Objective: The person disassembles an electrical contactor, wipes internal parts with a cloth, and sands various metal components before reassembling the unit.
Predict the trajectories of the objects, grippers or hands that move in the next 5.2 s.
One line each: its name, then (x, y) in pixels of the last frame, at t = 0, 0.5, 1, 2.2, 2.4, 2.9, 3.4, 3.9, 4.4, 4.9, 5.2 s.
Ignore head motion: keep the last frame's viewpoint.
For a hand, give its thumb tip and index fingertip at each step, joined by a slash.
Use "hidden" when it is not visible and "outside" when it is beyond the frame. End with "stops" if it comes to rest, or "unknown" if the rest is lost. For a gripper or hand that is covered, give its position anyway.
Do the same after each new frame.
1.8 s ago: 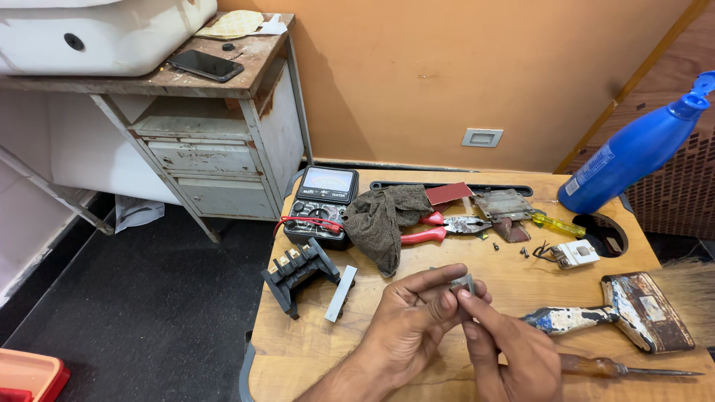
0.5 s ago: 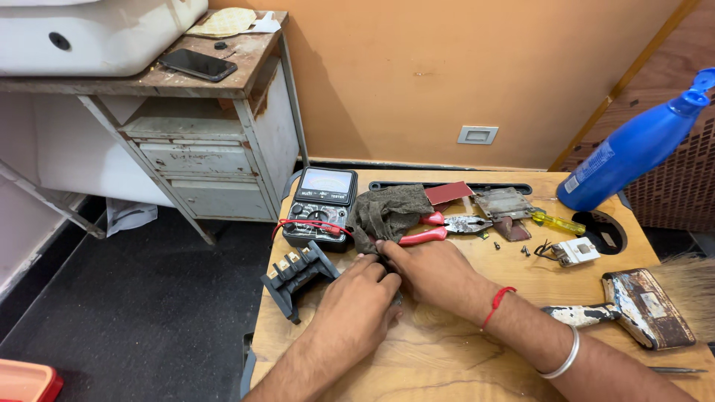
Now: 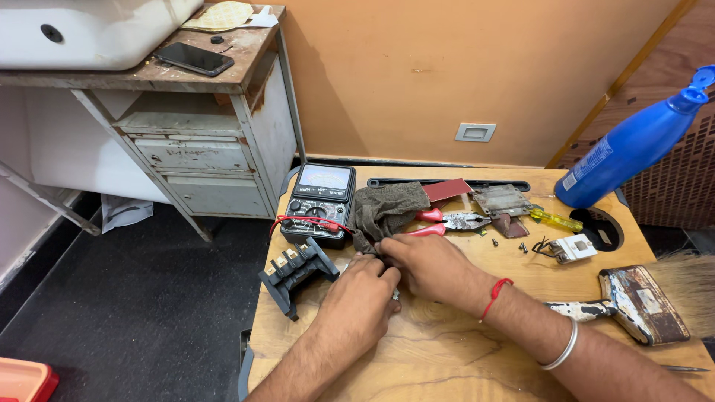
small square metal frame: (394, 294) (396, 294) (399, 286) (386, 269) (390, 255) hidden hidden hidden hidden hidden hidden
dirty grey-brown cloth: (385, 212) (389, 220) (390, 217) (390, 217) (390, 217) (395, 216) (397, 220) (403, 225) (403, 234) (409, 234) (417, 236)
rolled maroon sandpaper: hidden hidden (445, 263) (430, 257) (428, 256) hidden hidden hidden hidden hidden hidden
left hand: (396, 307)/(391, 285) (395, 308)/(392, 282) (409, 305)/(403, 271) (413, 286)/(404, 246) (372, 261)/(390, 235) (390, 250)/(385, 230) (409, 266)/(389, 242) (404, 262)/(398, 241) (405, 271)/(409, 255) (439, 292)/(396, 282) (417, 246)/(409, 228)
right hand: (402, 269)/(384, 250) (431, 285)/(416, 274) (483, 269)/(472, 257) (459, 274)/(460, 254) (416, 271)/(417, 245) (424, 270)/(416, 268) (426, 273)/(409, 248) (415, 259)/(413, 244) (423, 239)/(424, 234) (432, 239)/(428, 223) (421, 249)/(425, 252)

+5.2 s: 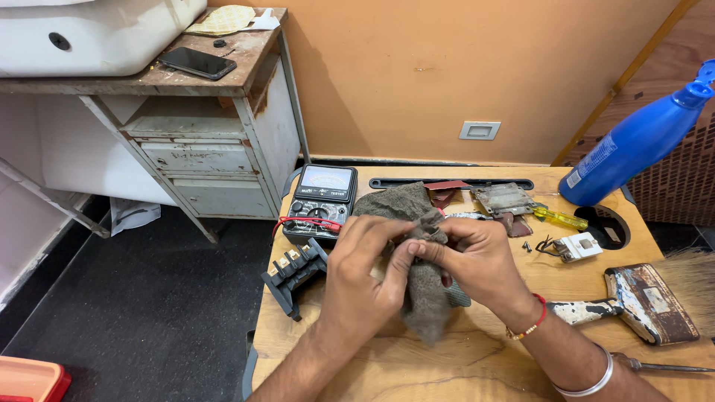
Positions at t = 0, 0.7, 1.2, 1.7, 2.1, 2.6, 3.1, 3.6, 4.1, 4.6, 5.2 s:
small square metal frame: hidden hidden (351, 247) (341, 276) (396, 332) (413, 312) (422, 321) (423, 322) (427, 320) (428, 322) (405, 322)
dirty grey-brown cloth: (413, 234) (397, 226) (406, 228) (385, 239) (391, 236) stops
E-shaped iron core: hidden hidden (328, 297) (328, 297) (328, 297) (344, 281) (359, 310) (414, 326) (417, 322) (423, 324) (402, 329)
left hand: (413, 244)/(404, 226) (402, 249)/(397, 244) (347, 249)/(340, 241) (334, 282)/(323, 271) (389, 331)/(376, 312) (369, 317)/(345, 285) (364, 321)/(359, 293) (401, 329)/(416, 306) (401, 327)/(418, 305) (409, 332)/(425, 307) (388, 322)/(404, 311)
right hand: (419, 248)/(423, 250) (422, 250)/(410, 217) (428, 234)/(427, 219) (406, 262)/(390, 243) (414, 331)/(406, 315) (435, 319)/(437, 311) (443, 328)/(449, 324) (446, 325)/(450, 327) (460, 346)/(450, 326) (464, 358)/(448, 330) (463, 312)/(456, 299)

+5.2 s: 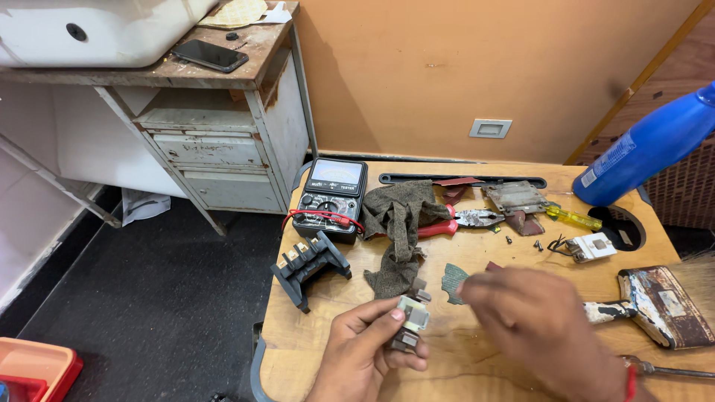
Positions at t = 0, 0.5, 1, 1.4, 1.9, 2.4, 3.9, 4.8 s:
small square metal frame: (412, 314) (407, 320) (397, 311) (402, 316) (413, 316) (436, 310) hidden hidden
dirty grey-brown cloth: (399, 229) (397, 226) (395, 211) stops
E-shaped iron core: (411, 318) (406, 320) (400, 310) (404, 315) (416, 316) (435, 316) (450, 308) (453, 304)
white coil with wires: (592, 247) (592, 247) (592, 247) (585, 242) (598, 241) (481, 320) (457, 305) (435, 318)
left hand: (396, 314)/(412, 303) (389, 316)/(409, 308) (405, 326)/(411, 320) (417, 327)/(401, 291) (432, 329)/(412, 294) (447, 337)/(431, 281) (449, 343)/(419, 260) (426, 323)/(410, 281)
right hand: (472, 304)/(464, 291) (417, 239)/(422, 219) (444, 198)/(442, 170) (595, 254)/(567, 222) (593, 257)/(589, 219) (485, 351)/(483, 284) (454, 329)/(483, 278) (464, 332)/(451, 290)

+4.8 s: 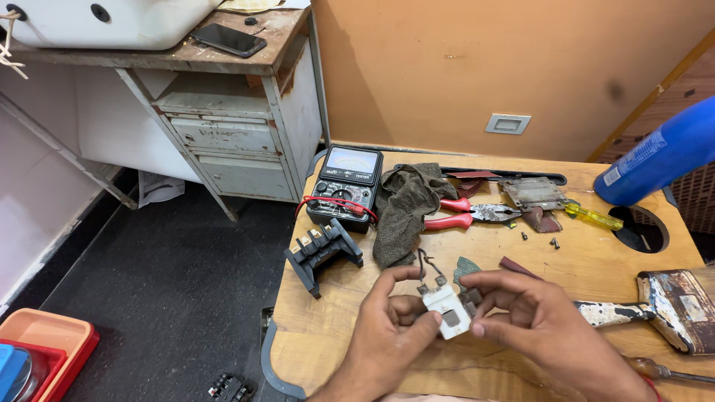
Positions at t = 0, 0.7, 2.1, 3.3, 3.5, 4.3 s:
dirty grey-brown cloth: (404, 209) (404, 209) (404, 209) (402, 69) (412, 90) (436, 129)
E-shaped iron core: (465, 299) (422, 308) (421, 300) stops
white coil with wires: (446, 312) (425, 303) (423, 293) stops
grey metal base plate: (533, 193) (533, 193) (562, 149) (572, 183) (574, 189) (574, 189)
crumpled brown sandpaper piece: (542, 221) (542, 221) (542, 221) (506, 209) (501, 208) (505, 215)
left hand: (437, 316)/(423, 274) (414, 304)/(398, 264) (433, 245)/(424, 212) (352, 46)/(366, 12) (363, 64)/(374, 31) (402, 115)/(405, 91)
right hand: (475, 328)/(463, 285) (455, 319)/(453, 284) (579, 155)/(578, 147) (516, 221)/(512, 192) (495, 227)/(480, 194) (489, 228)/(494, 206)

